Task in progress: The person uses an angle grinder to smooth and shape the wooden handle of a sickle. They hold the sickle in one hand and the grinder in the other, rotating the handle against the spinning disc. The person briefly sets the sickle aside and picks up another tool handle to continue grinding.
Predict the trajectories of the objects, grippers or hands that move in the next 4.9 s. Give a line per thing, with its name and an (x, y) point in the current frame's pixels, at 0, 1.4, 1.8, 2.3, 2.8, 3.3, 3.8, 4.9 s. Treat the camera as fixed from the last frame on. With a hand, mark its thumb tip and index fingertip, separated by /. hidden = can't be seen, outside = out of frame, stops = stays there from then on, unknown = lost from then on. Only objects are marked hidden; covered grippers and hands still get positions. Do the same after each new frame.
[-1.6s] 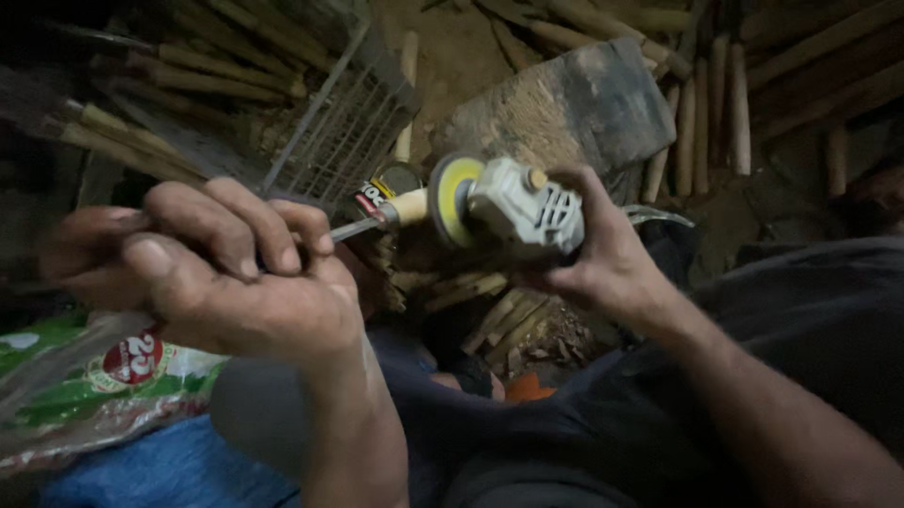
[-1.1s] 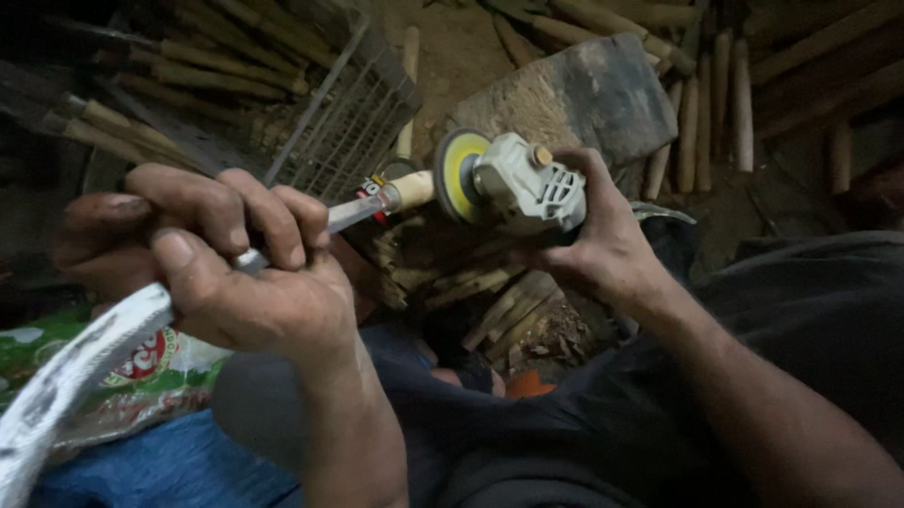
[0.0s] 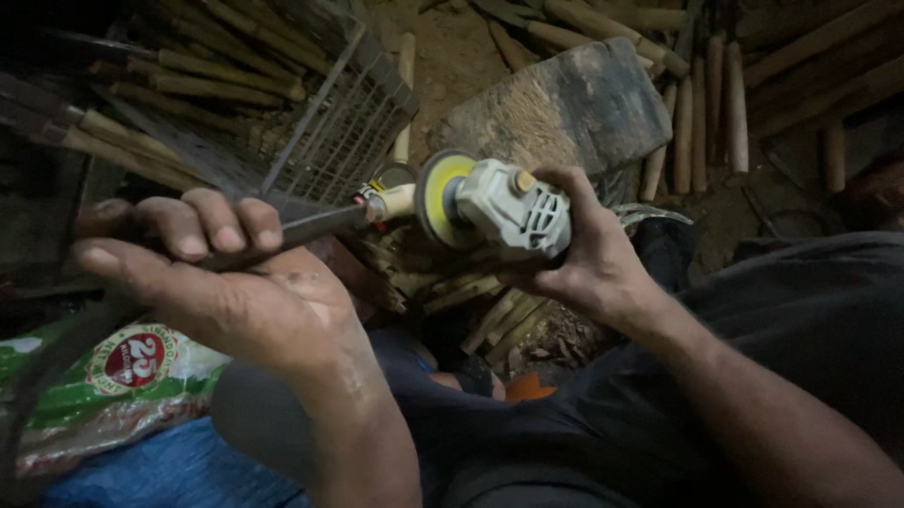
curved sickle with wooden handle: (233, 257) (126, 316) (128, 325) (125, 315) (149, 329) (170, 345) (168, 355) (136, 331)
angle grinder with yellow disc: (508, 212) (523, 215) (527, 211) (580, 185) (576, 196) (559, 208) (531, 225) (532, 220)
left hand: (100, 259)/(157, 218) (125, 252)/(182, 239) (142, 258)/(175, 234) (130, 242)/(164, 216) (136, 264)/(193, 240) (157, 278)/(216, 260) (158, 286)/(205, 262) (150, 274)/(185, 245)
right hand: (500, 280)/(528, 177) (511, 284)/(539, 174) (528, 278)/(550, 178) (553, 246)/(604, 144) (550, 263)/(599, 160) (540, 276)/(580, 169) (518, 294)/(549, 183) (520, 288)/(547, 185)

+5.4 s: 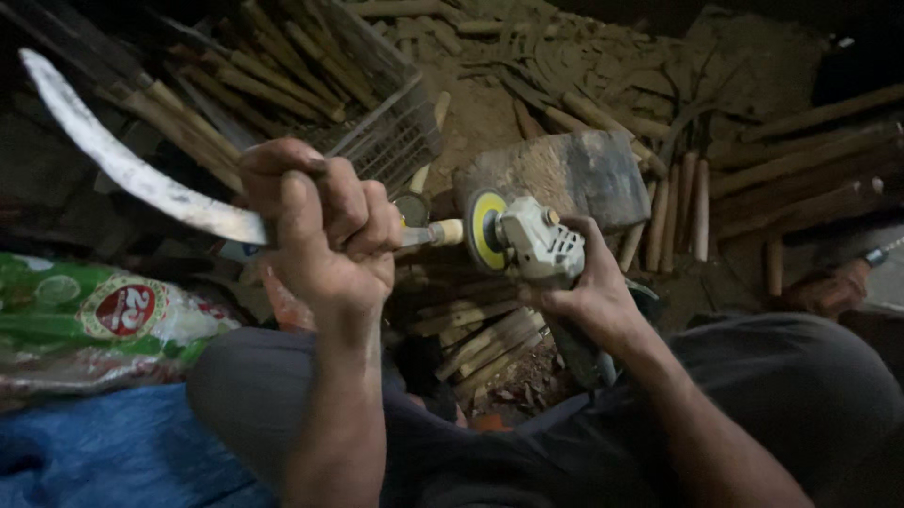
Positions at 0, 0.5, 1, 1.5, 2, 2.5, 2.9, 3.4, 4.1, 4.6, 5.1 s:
curved sickle with wooden handle: (254, 227) (262, 241) (271, 253) (263, 256) (403, 244) (218, 262) (263, 228) (265, 235) (300, 245) (310, 260) (298, 271)
angle grinder with yellow disc: (540, 247) (542, 250) (540, 255) (574, 232) (614, 221) (636, 224) (599, 235) (578, 245) (575, 255) (576, 259) (566, 268)
left hand: (288, 186)/(320, 173) (285, 212)/(335, 185) (302, 225)/(348, 202) (302, 209)/(353, 211) (438, 221)/(457, 239) (255, 260)/(309, 178) (291, 231)/(356, 183) (289, 234)/(363, 236) (338, 245)/(394, 249) (359, 264)/(406, 263) (334, 267)/(385, 271)
right hand: (523, 302)/(553, 224) (526, 304)/(556, 227) (526, 310)/(557, 228) (545, 276)/(594, 207) (587, 249)/(635, 195) (614, 252)/(653, 193) (569, 283)/(615, 206) (550, 302)/(593, 218) (552, 315)/(590, 229) (549, 317)/(590, 230) (544, 324)/(581, 235)

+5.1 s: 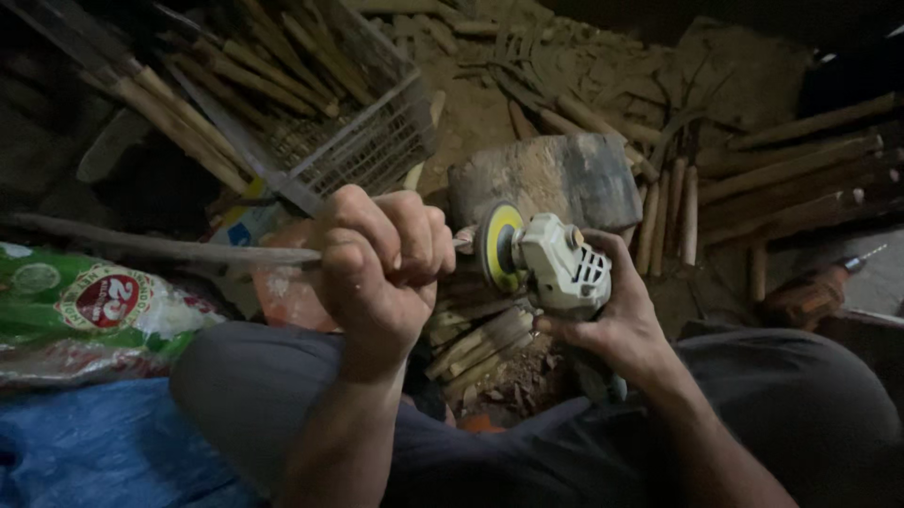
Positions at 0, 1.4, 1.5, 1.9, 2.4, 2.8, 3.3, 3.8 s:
curved sickle with wooden handle: (297, 257) (281, 250) (281, 256) (283, 243) (296, 248) (284, 241) (289, 240) (295, 242)
left hand: (335, 253)/(384, 261) (320, 227)/(363, 267) (322, 231)/(364, 270) (326, 219)/(367, 259) (336, 236)/(377, 265) (328, 213)/(365, 251) (340, 217)/(377, 257) (341, 204)/(376, 250)

